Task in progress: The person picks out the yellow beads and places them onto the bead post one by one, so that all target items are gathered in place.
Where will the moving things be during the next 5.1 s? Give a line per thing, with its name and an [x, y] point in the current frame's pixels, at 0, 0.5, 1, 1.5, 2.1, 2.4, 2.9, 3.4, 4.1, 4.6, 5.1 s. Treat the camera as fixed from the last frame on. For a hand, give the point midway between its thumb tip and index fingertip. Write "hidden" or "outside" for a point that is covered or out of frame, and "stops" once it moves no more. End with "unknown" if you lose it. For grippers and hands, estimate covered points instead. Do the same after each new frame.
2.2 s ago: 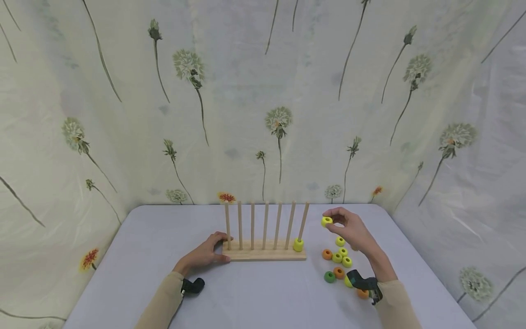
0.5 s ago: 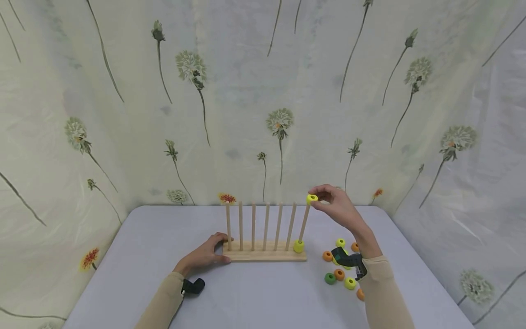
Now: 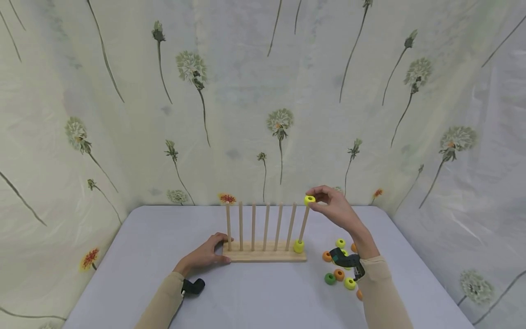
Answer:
yellow bead: [310, 199] [309, 202] [309, 203] [300, 239] stops
right hand: [316, 199] [316, 200] [315, 201] [315, 201] [317, 201] [318, 201] [322, 202] [328, 204] [340, 216] [348, 230] [355, 244]

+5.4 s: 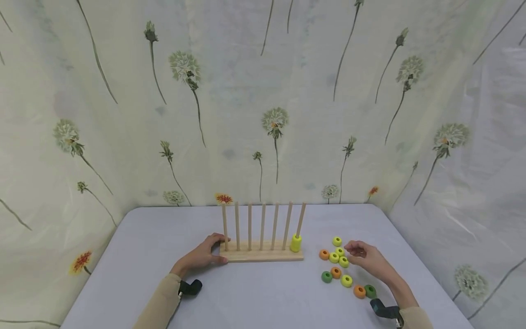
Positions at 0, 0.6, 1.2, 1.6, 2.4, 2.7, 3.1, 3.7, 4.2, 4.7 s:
yellow bead: [344, 261] [344, 261] [344, 260] [344, 260] [346, 258] [346, 255] [347, 252] [342, 245] [337, 237] [331, 227]
right hand: [352, 249] [349, 255] [349, 256] [350, 257] [351, 254] [352, 251] [352, 248] [347, 240] [343, 233] [336, 224]

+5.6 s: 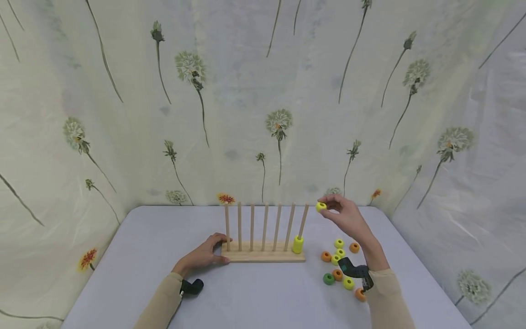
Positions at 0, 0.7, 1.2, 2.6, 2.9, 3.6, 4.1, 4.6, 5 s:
yellow bead: [321, 207] [315, 200] [311, 200] [307, 205] [307, 207] [307, 208] [306, 208] [300, 238] [300, 238]
right hand: [327, 205] [321, 198] [317, 198] [314, 204] stops

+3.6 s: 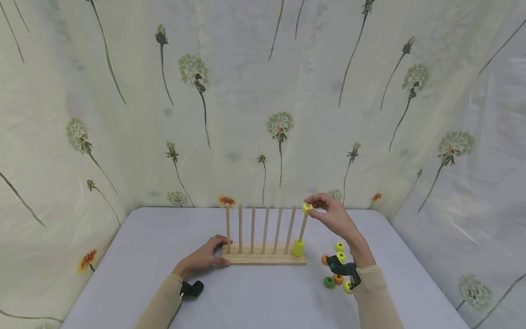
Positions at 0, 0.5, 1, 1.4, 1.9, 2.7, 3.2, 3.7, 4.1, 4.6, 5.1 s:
yellow bead: [307, 208] [307, 209] [300, 238] stops
right hand: [314, 205] [315, 205] [316, 205] [316, 206] [323, 209] [338, 226] [345, 230] [348, 236] [348, 242] [348, 247] [347, 249]

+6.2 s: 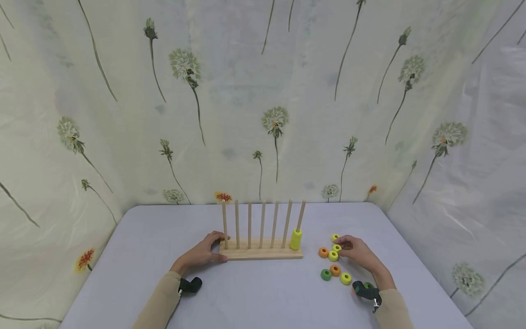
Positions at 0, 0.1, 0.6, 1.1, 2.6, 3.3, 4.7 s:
yellow bead: [337, 248] [337, 248] [338, 246] [338, 238] [326, 211] [319, 201] [305, 198]
right hand: [343, 246] [343, 245] [342, 244] [345, 234] [332, 208] [325, 199] [312, 196]

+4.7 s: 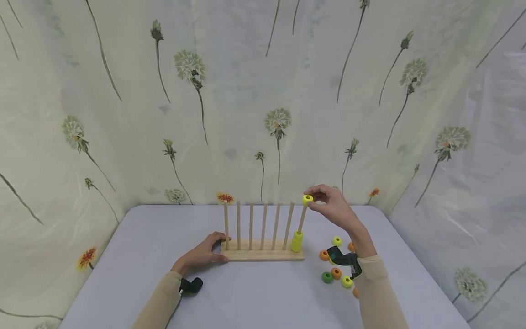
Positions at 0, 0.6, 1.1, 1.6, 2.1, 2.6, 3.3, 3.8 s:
yellow bead: [307, 199] [306, 200] [306, 202] [305, 202] [305, 203] [300, 229] stops

